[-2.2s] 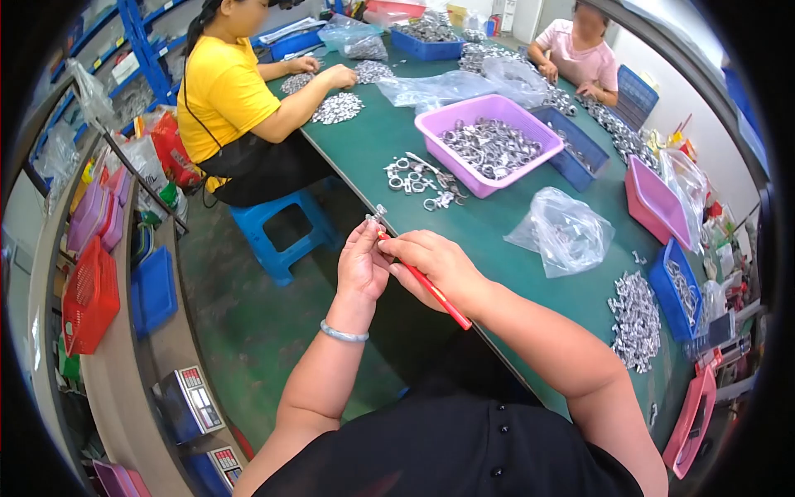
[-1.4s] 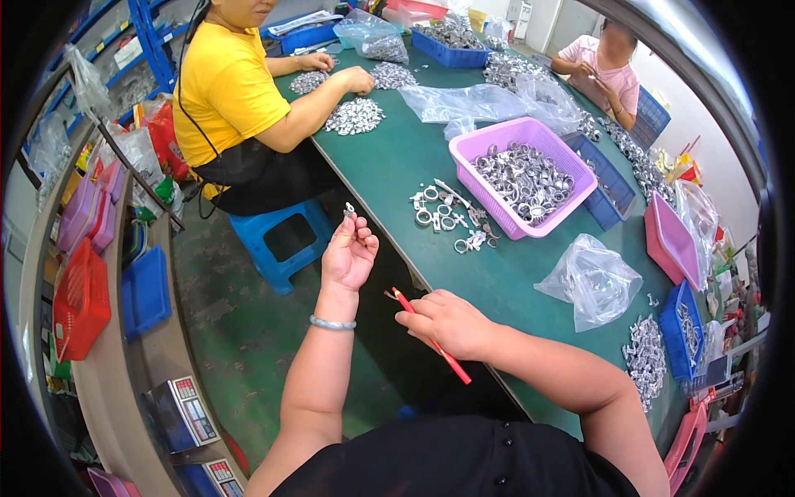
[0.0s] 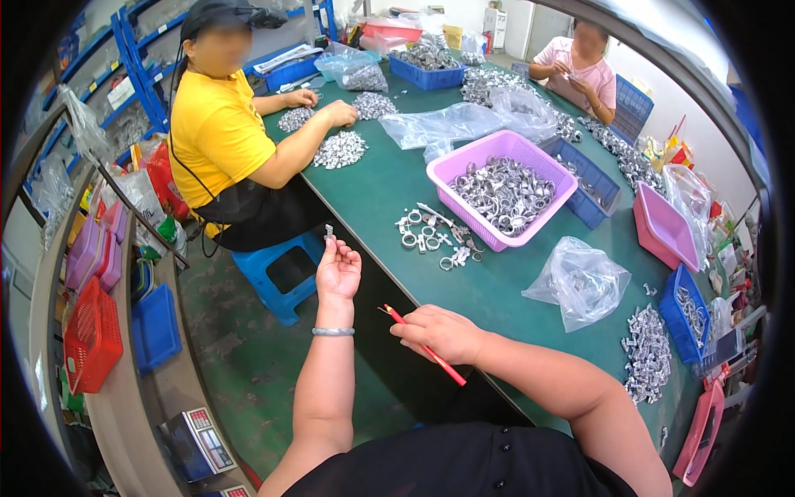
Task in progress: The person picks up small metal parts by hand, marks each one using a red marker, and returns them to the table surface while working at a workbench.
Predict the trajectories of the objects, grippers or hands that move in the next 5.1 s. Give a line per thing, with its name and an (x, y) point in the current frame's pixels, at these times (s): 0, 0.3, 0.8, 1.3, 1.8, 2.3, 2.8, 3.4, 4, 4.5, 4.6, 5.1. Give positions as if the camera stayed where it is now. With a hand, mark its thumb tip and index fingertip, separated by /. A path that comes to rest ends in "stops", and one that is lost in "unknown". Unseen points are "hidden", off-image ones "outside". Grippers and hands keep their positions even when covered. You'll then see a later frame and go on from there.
red marking pencil: (425, 345) (425, 345) (425, 345) (425, 344) (458, 341) (619, 423) (668, 442) (664, 434) (632, 413) (639, 416) stops
small silver metal bracket: (329, 231) (331, 231) (335, 232) (359, 245) (391, 263) (611, 411) (665, 439) stops
right hand: (410, 343)/(400, 332) (410, 343)/(401, 332) (409, 343)/(401, 333) (410, 342)/(400, 331) (435, 336)/(434, 318) (604, 417)/(620, 397) (663, 438)/(672, 431) (661, 436)/(669, 429) (628, 412)/(638, 407) (631, 415)/(643, 410) stops

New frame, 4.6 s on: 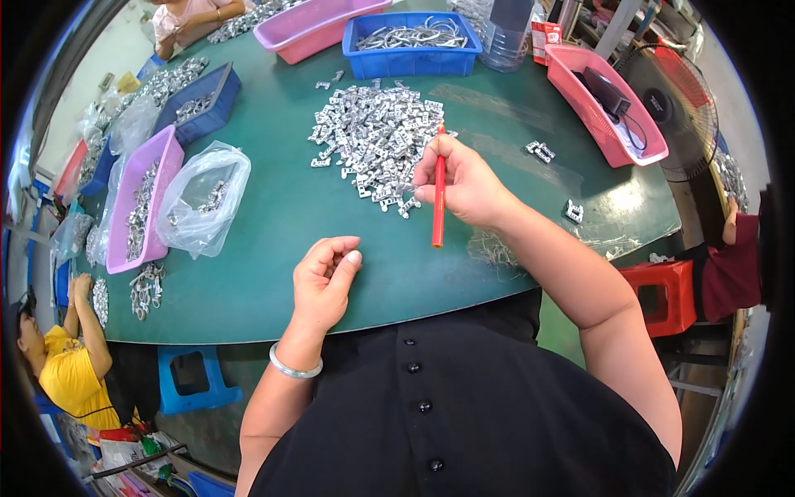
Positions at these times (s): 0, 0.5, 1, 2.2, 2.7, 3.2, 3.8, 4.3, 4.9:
red marking pencil: (440, 186) (406, 212) (416, 212) (421, 216) (421, 214) (417, 216) stops
small silver metal bracket: (415, 189) (345, 228) (375, 222) (373, 219) (373, 217) (373, 220) (375, 224) stops
left hand: (354, 256)/(356, 242) (347, 227)/(353, 230) (369, 232)/(371, 224) (355, 224)/(364, 223) (348, 224)/(363, 223) (356, 224)/(371, 219) (366, 228)/(378, 214) (365, 227)/(376, 212) (367, 239)/(361, 223)
right hand: (416, 195)/(424, 170) (380, 218)/(386, 196) (388, 217)/(396, 197) (392, 214)/(396, 194) (391, 210)/(397, 194) (390, 220)/(394, 197) stops

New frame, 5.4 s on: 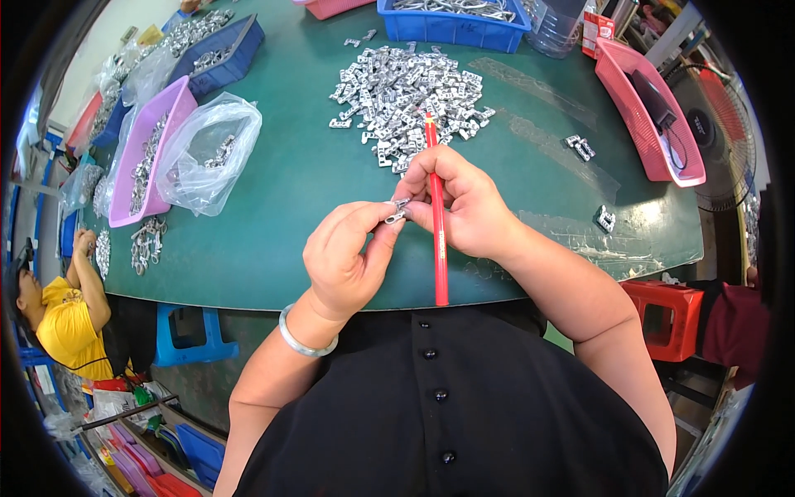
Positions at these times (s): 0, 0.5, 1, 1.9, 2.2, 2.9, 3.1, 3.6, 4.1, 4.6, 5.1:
red marking pencil: (437, 209) (438, 210) (446, 199) (448, 200) (447, 200) (432, 142) (418, 133) (451, 174) (454, 197) (453, 196) (446, 204)
small silver metal bracket: (397, 211) (394, 211) (345, 204) (344, 210) (344, 212) hidden hidden hidden hidden hidden hidden
small silver metal bracket: hidden hidden hidden hidden hidden hidden hidden (389, 178) (385, 193) (391, 193) (389, 200)
left hand: (394, 218)/(390, 207) (391, 221)/(384, 207) (339, 201)/(358, 178) (341, 207)/(366, 191) (342, 210)/(366, 192) (187, 151)/(190, 142) (223, 164)/(230, 147) (371, 198)/(378, 183) (368, 201)/(377, 195) (360, 199)/(381, 195) (375, 205)/(382, 194)
right hand: (408, 210)/(412, 181) (407, 212)/(412, 183) (417, 194)/(420, 176) (415, 194)/(423, 178) (416, 193)/(422, 180) (425, 135)/(423, 123) (418, 130)/(412, 122) (404, 164)/(420, 149) (412, 186)/(422, 169) (413, 190)/(421, 167) (412, 206)/(420, 179)

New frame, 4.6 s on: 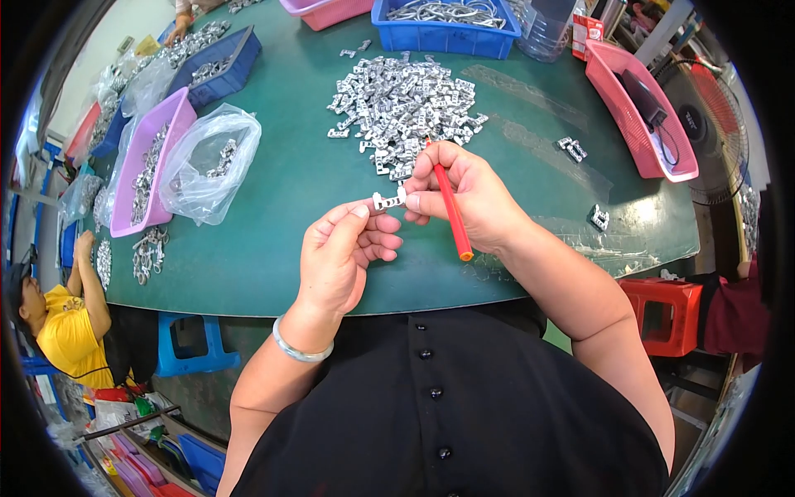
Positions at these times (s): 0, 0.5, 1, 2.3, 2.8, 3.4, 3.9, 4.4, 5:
small silver metal bracket: (390, 200) (388, 207) (388, 204) (382, 207) (384, 214) (352, 226) (349, 226) (359, 242) (360, 239)
left hand: (360, 207)/(380, 203) (374, 213)/(381, 202) (387, 220)/(377, 194) (359, 210)/(388, 195) (368, 222)/(388, 201) (343, 218)/(366, 219) (336, 219)/(362, 219) (337, 225)/(369, 233) (346, 232)/(381, 205)
right hand: (411, 197)/(418, 175) (410, 212)/(418, 186) (407, 213)/(419, 191) (412, 217)/(418, 197) (420, 195)/(428, 182) stops

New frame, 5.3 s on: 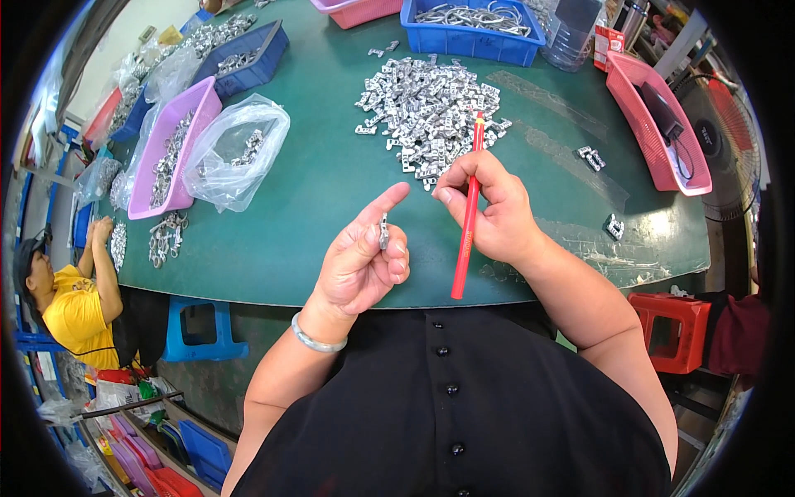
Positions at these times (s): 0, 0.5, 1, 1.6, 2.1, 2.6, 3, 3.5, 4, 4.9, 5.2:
red marking pencil: (471, 206) (469, 207) (457, 234) (460, 242) (466, 238) (460, 243) (455, 239) (455, 240) (454, 242) (464, 230) (465, 229)
small silver metal bracket: (383, 232) (380, 228) (411, 252) (418, 257) (413, 249) (415, 257) (401, 259) (401, 268) (398, 261) (413, 247) (411, 244)
left hand: (369, 225)/(403, 191) (364, 224)/(402, 190) (400, 245)/(425, 213) (409, 256)/(432, 229) (409, 267)/(405, 253) (409, 269)/(407, 266) (393, 266)/(388, 264) (392, 275)/(388, 269) (389, 265)/(386, 262) (412, 255)/(405, 250) (410, 249)/(405, 242)
right hand: (444, 193)/(454, 181) (444, 195)/(452, 184) (431, 236)/(430, 222) (428, 244)/(431, 229) (428, 239)/(434, 223) (426, 246)/(430, 231) (427, 248)/(427, 231) (428, 251)/(430, 233) (426, 254)/(431, 235) (427, 235)/(433, 215) (427, 232)/(434, 212)

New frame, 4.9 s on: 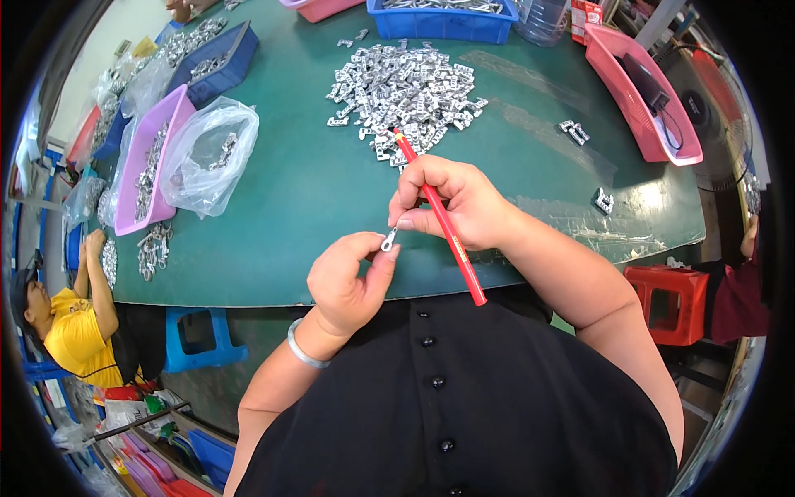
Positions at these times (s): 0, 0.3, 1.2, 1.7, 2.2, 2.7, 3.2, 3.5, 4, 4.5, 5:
red marking pencil: (442, 216) (443, 215) (466, 161) (458, 165) (445, 187) (449, 191) (445, 189) (446, 191) (446, 194) (482, 167) (490, 171)
small silver metal bracket: hidden hidden hidden hidden (388, 181) (390, 190) (388, 191) (389, 191) (389, 196) stops
left hand: (391, 246)/(382, 242) (388, 240)/(382, 234) (299, 158)/(291, 142) (385, 149)/(381, 147) (390, 188)/(391, 184) (379, 196)/(394, 195) (376, 197)/(396, 194) (371, 197)/(396, 197) (373, 199)/(392, 202) (371, 202)/(389, 206) (372, 202)/(390, 211)
right hand: (404, 225)/(408, 204) (403, 221)/(408, 200) (437, 140)/(445, 133) (429, 145)/(438, 141) (412, 187)/(419, 169) (412, 186)/(415, 168) (409, 191)/(413, 168) (408, 195)/(413, 168) (409, 196)/(412, 168) (425, 172)/(409, 153) (416, 188)/(428, 182)

